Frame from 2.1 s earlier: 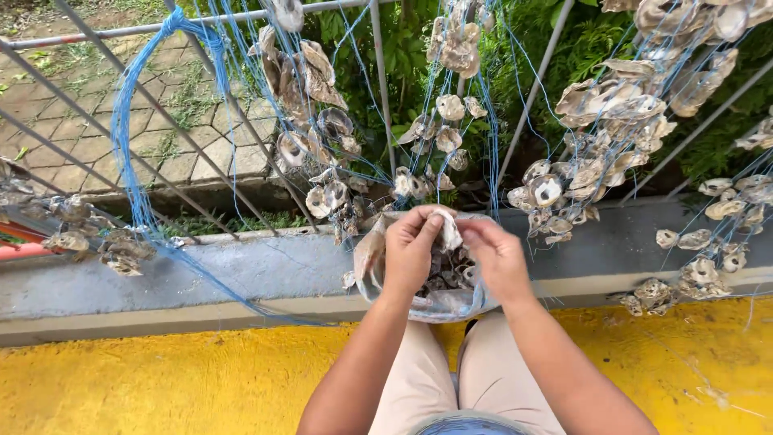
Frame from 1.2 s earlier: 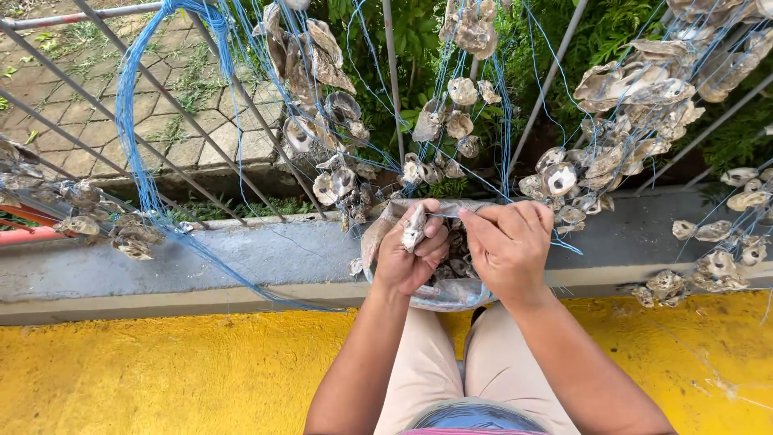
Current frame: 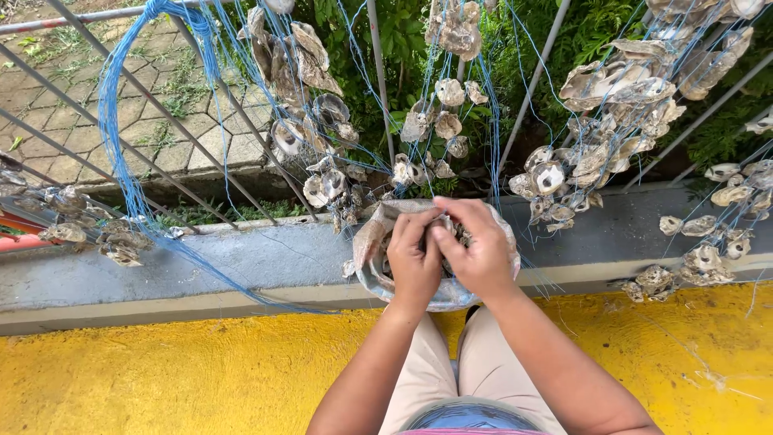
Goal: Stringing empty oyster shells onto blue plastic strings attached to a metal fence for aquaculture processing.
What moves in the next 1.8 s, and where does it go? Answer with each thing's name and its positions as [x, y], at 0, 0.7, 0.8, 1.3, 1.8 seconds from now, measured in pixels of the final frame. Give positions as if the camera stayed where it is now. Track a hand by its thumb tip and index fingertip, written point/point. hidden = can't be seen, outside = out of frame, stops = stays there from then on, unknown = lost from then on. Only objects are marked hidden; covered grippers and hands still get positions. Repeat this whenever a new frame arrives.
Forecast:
whitish oyster shell: [440, 227] [351, 161] [382, 168] [405, 169] [454, 163]
blue plastic string: [435, 199] [410, 254] [417, 243] [417, 233] [448, 201]
left hand: [436, 225]/[438, 211] [342, 157]/[343, 145] [369, 165]/[371, 150] [394, 161]/[396, 147] [439, 155]/[443, 136]
right hand: [452, 227]/[445, 199] [470, 278]/[469, 279] [473, 252]/[472, 250] [426, 267]/[423, 261] [449, 216]/[441, 213]

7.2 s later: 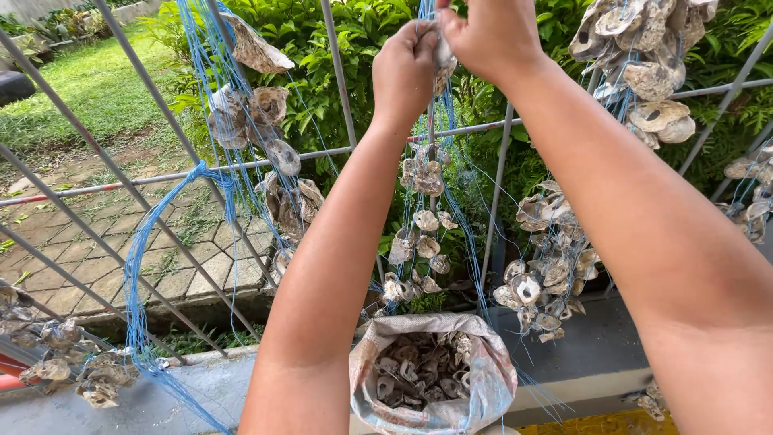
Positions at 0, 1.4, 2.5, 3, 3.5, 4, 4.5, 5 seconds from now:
whitish oyster shell: [441, 51] [434, 61] [434, 61] [434, 61] [427, 57] [422, 54] [430, 53] hidden
blue plastic string: hidden [422, 225] [429, 187] [460, 217] [463, 169] [446, 119] [443, 110] [433, 165]
left hand: [432, 32]/[434, 26] [382, 218]/[394, 224] [423, 131]/[434, 142] [464, 291]/[468, 290] [453, 59]/[459, 21] [418, 41]/[425, 45] [421, 18]/[418, 23] [434, 96]/[430, 109]

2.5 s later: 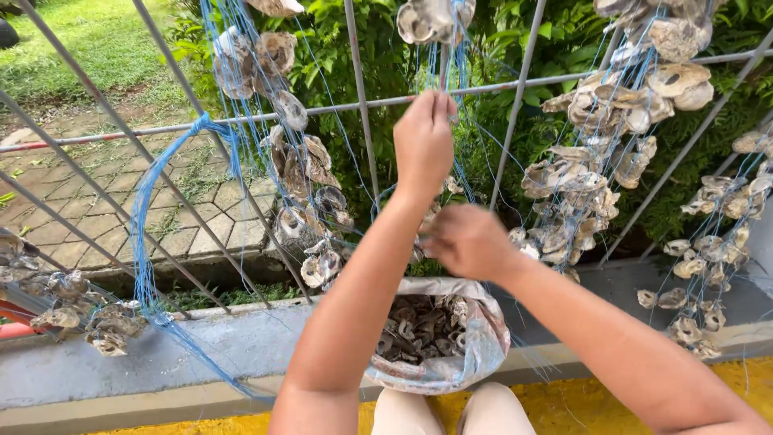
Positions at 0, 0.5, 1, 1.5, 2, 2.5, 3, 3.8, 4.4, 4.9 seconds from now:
blue plastic string: [442, 157] [472, 190] [477, 140] [463, 84] [461, 74] [446, 134] [438, 260] [430, 329] [419, 330] [415, 313]
left hand: [439, 97]/[450, 109] [471, 266]/[475, 266] [477, 16]/outside outside outside [449, 59]/[445, 74] [432, 273]/[445, 274] [420, 346]/[421, 343] [372, 332]/[373, 330] [395, 327]/[398, 325]
right hand: [434, 242]/[432, 237] [458, 68]/[461, 62] [483, 27]/[481, 26] outside [461, 34]/[459, 42] [472, 72]/[463, 80] [452, 210]/[442, 214] [444, 341]/[443, 312] [468, 334]/[468, 315] [442, 333]/[438, 313]

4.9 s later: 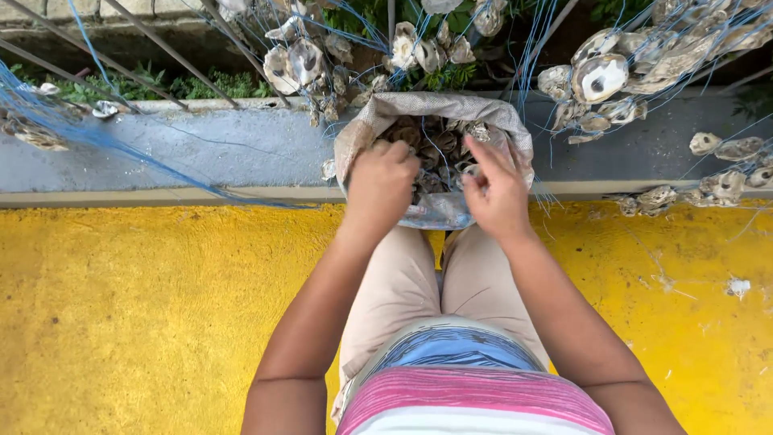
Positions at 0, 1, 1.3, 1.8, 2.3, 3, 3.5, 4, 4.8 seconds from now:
round white oyster shell: hidden hidden [446, 172] [426, 181] [444, 197] [427, 184] [469, 194] [489, 177] [578, 20]
blue plastic string: [437, 155] [486, 134] [490, 141] [463, 182] [467, 191] [464, 215] [447, 144] [480, 119] [523, 83]
left hand: [407, 171]/[411, 168] [442, 167]/[438, 162] [444, 168]/[436, 157] [431, 188]/[428, 168] [449, 200]/[452, 185] [426, 186]/[433, 173] [449, 190]/[465, 173] [467, 180]/[491, 162] [552, 22]/outside
right hand: [465, 179]/[465, 152] [537, 172]/[537, 166] [521, 175]/[523, 169] [481, 187]/[481, 182] [467, 197]/[465, 191] [528, 208]/[524, 207] [481, 205]/[478, 189] [471, 213]/[463, 196] [504, 166]/[496, 160]

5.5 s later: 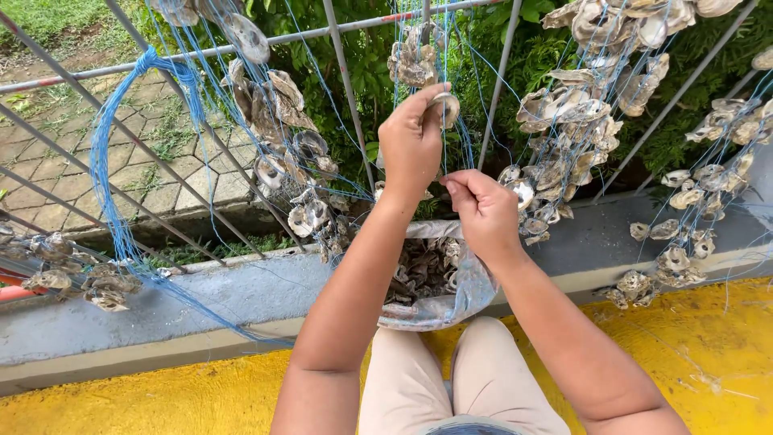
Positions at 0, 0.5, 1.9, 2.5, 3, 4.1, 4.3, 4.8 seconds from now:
round white oyster shell: [446, 110] [451, 104] [459, 106] [455, 104] [455, 108] [436, 88] [441, 94] [445, 103]
blue plastic string: [443, 157] [468, 56] [447, 115] [440, 70] [465, 89] [458, 107] [452, 118] [457, 136]
left hand: [437, 105]/[443, 86] [438, 110]/[451, 80] [443, 107]/[460, 63] [438, 102]/[453, 63] [435, 110]/[451, 59] [418, 90]/[428, 61] [425, 95]/[431, 71] [460, 87]/[451, 76]
right hand: [453, 183]/[446, 180] [492, 33]/[485, 39] [459, 44]/[480, 39] [468, 67]/[478, 64] [460, 148]/[465, 121] [480, 142]/[484, 112] [457, 135]/[450, 133] [458, 156]/[449, 158]

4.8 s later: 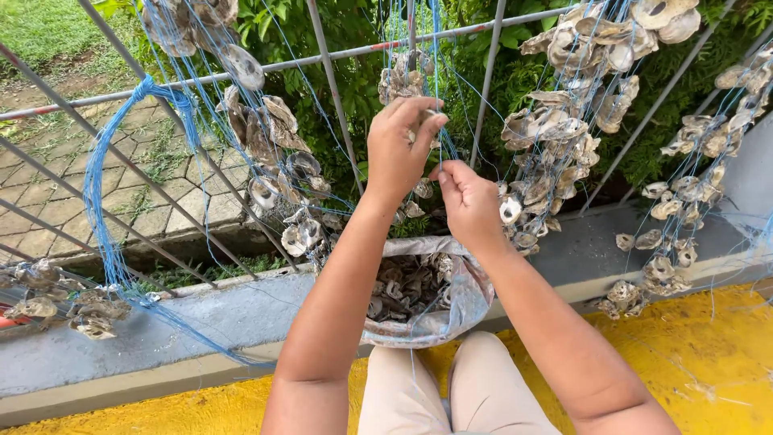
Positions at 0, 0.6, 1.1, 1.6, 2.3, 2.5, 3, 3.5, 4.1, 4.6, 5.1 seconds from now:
round white oyster shell: [428, 127] [435, 126] [438, 123] [422, 143] hidden hidden hidden hidden hidden hidden hidden
blue plastic string: [440, 157] [436, 159] [429, 168] [427, 193] [392, 285] [395, 311] [412, 299] [422, 274] [461, 267] [464, 267] [462, 259]
left hand: [440, 113]/[432, 103] [430, 104]/[439, 115] [427, 101]/[428, 112] [418, 182]/[429, 174] [333, 328]/[336, 329] [380, 314]/[381, 312] [366, 316]/[369, 313] [402, 264]/[405, 262] [431, 307]/[431, 309] [423, 300]/[423, 302] [425, 285]/[423, 288]
right hand: [442, 175]/[434, 178] [440, 178]/[436, 174] [439, 184]/[433, 174] [436, 197]/[431, 196] [442, 259]/[457, 231] [408, 325]/[399, 303] [458, 281]/[448, 269] [450, 288]/[446, 283] [471, 284]/[469, 280] [480, 285]/[477, 280] [478, 277]/[476, 273]

